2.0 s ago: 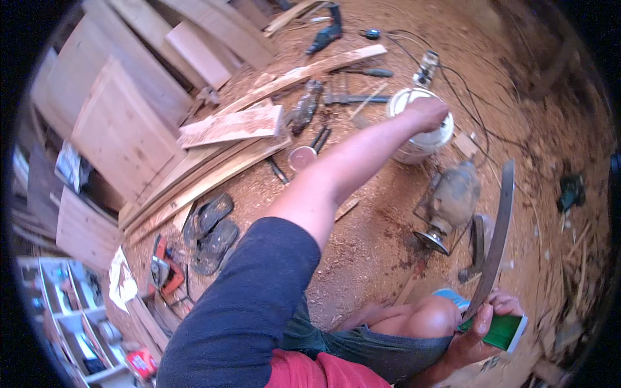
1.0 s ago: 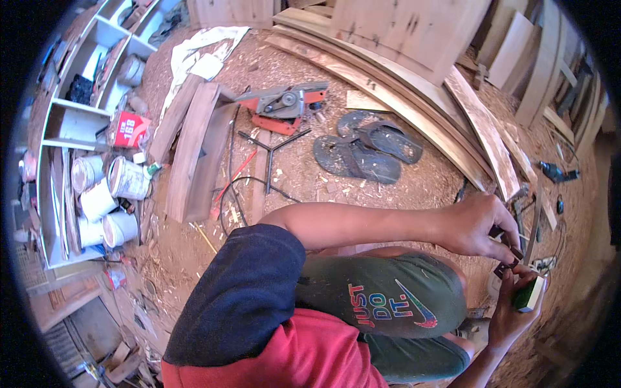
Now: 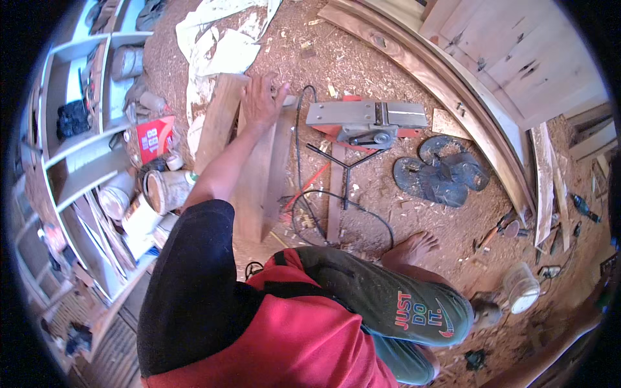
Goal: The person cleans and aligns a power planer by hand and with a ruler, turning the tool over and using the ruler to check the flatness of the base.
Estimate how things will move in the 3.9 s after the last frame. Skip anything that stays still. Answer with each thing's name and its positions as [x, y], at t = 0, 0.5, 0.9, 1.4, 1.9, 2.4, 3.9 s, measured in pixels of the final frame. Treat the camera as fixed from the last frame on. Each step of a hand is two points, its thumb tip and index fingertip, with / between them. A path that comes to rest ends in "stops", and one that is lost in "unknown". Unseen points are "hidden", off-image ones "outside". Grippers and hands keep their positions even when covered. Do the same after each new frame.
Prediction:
orange and silver power planer: [367, 123] [367, 123] [367, 123] [367, 123] [367, 123] [367, 123] [394, 102]
steel square ruler with green handle: [556, 338] hidden outside [247, 360] outside outside outside
small dark slotted metal plates: [567, 309] hidden outside [255, 299] [257, 117] [261, 100] hidden
left hand: [286, 87]/[272, 76] [289, 88]/[277, 74] [325, 116]/[316, 81] [243, 288]/[260, 278] [260, 118]/[266, 111] [261, 111]/[269, 97] [349, 111]/[360, 107]

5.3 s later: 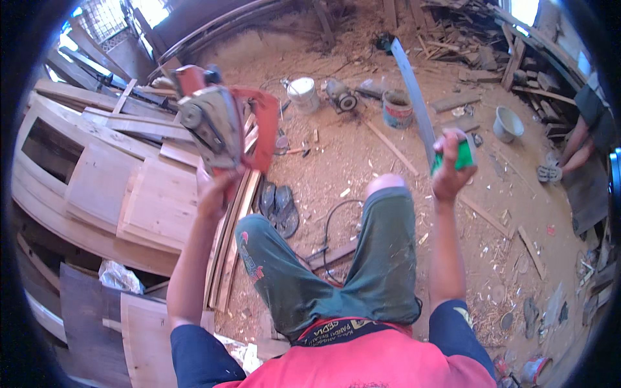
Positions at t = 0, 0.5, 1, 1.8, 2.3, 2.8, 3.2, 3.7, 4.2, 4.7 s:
orange and silver power planer: [223, 124] [340, 201] [340, 223] [323, 229] [322, 228] [323, 197] [319, 194] [321, 205] stops
steel square ruler with green handle: [421, 116] [455, 171] [409, 159] [374, 168] [365, 170] [358, 148] [350, 144] [354, 145] [358, 146] [363, 151]
left hand: [240, 172]/[229, 150] [292, 215]/[307, 171] [292, 217]/[323, 190] [292, 197]/[318, 181] [297, 267]/[308, 269] [308, 245]/[321, 230] [314, 243]/[315, 223] [302, 276]/[277, 258] [319, 290]/[286, 268] [318, 290]/[285, 267]
right hand: [449, 136]/[444, 133] [476, 192]/[473, 190] [461, 173]/[458, 167] [446, 165]/[438, 161] [431, 171]/[427, 165] [420, 150]/[416, 140] [408, 148]/[406, 137] [408, 147]/[403, 139] [408, 150]/[405, 142] [398, 157]/[400, 150]

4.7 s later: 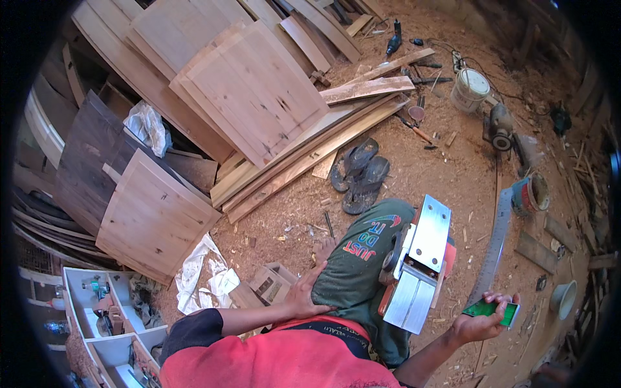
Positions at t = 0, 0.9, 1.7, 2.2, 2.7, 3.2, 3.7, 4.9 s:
steel square ruler with green handle: [495, 252] [486, 254] [456, 266] [445, 267] [442, 271] [440, 268] [439, 267] [444, 273]
left hand: [334, 308]/[325, 262] [331, 309]/[323, 264] [373, 298]/[377, 275] [377, 299]/[379, 272] [378, 299]/[379, 271] [378, 298]/[381, 271] [379, 297]/[381, 270] [383, 287]/[386, 262]
right hand: [508, 301]/[515, 291] [507, 311]/[507, 295] [489, 332]/[489, 308] [477, 331]/[480, 306] [475, 341]/[477, 315] [474, 338]/[477, 310] [476, 338]/[477, 307] [485, 344]/[481, 312]

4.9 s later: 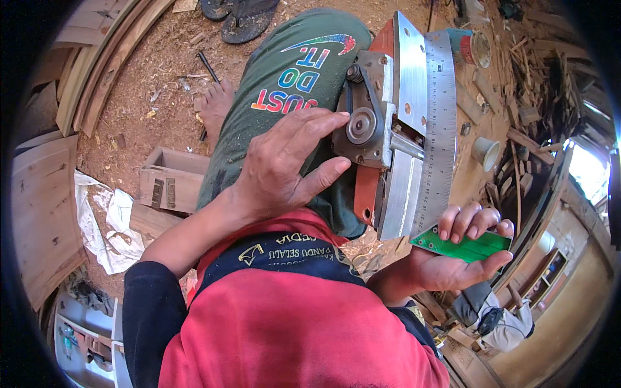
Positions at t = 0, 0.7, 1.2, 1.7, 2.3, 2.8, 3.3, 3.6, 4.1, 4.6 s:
orange and silver power planer: [386, 126] [387, 130] [386, 127] [375, 122] [375, 121] [380, 120] [380, 121] [373, 124] [393, 121] [466, 58]
steel square ruler with green handle: [440, 141] [439, 143] [444, 140] [424, 126] [421, 125] [420, 123] [419, 124] [418, 126] [512, 174] [532, 124]
left hand: [342, 161]/[342, 117] [345, 155]/[343, 116] [341, 154]/[339, 114] [342, 153]/[341, 115] [341, 153]/[341, 115] [344, 155]/[343, 117] [342, 155]/[341, 116] [333, 188]/[332, 177] [355, 185]/[366, 172] [435, 76]/[444, 94]
right hand: [512, 267]/[507, 223] [510, 263]/[508, 222] [517, 282]/[514, 236] [512, 286]/[510, 226] [512, 285]/[507, 228] [514, 278]/[503, 230] [514, 277]/[503, 229] [510, 278]/[502, 230] [504, 277]/[520, 240] [511, 98]/[533, 103]

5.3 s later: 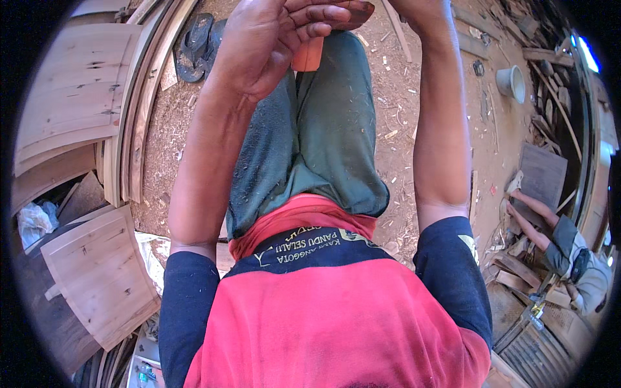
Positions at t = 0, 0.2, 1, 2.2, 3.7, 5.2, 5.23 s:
orange and silver power planer: [310, 47] [312, 48] outside outside [328, 45] [330, 54] [330, 54]
steel square ruler with green handle: hidden hidden [388, 6] [399, 14] [458, 27] [374, 23] [375, 22]
left hand: outside outside [276, 23]/[324, 38] [273, 27]/[337, 51] [347, 117]/[315, 106] [367, 115]/[325, 98] [367, 115]/[325, 98]
right hand: outside outside [323, 10]/outside [340, 5]/outside [552, 65]/[525, 46] unknown

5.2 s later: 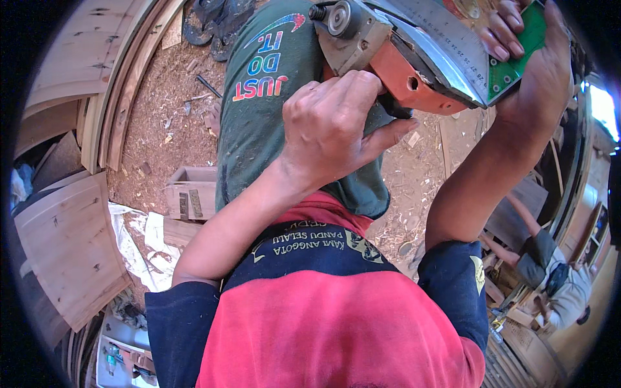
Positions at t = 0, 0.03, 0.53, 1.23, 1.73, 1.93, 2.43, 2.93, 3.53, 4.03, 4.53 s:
orange and silver power planer: [388, 53] [388, 53] [390, 51] [375, 46] [377, 41] [375, 42] [374, 46] [375, 47] [371, 46] [375, 47] [377, 45]
steel square ruler with green handle: [451, 44] [450, 43] [444, 36] [428, 24] [431, 7] [417, 4] [413, 5] [410, 6] [406, 7] stops
left hand: [408, 126]/[373, 99] [409, 126]/[373, 98] [411, 125]/[375, 98] [408, 130]/[369, 109] [404, 127]/[366, 110] [404, 126]/[366, 106] [408, 128]/[369, 109] [410, 129]/[371, 108] [405, 128]/[368, 105] [408, 129]/[374, 100] [410, 131]/[378, 98]

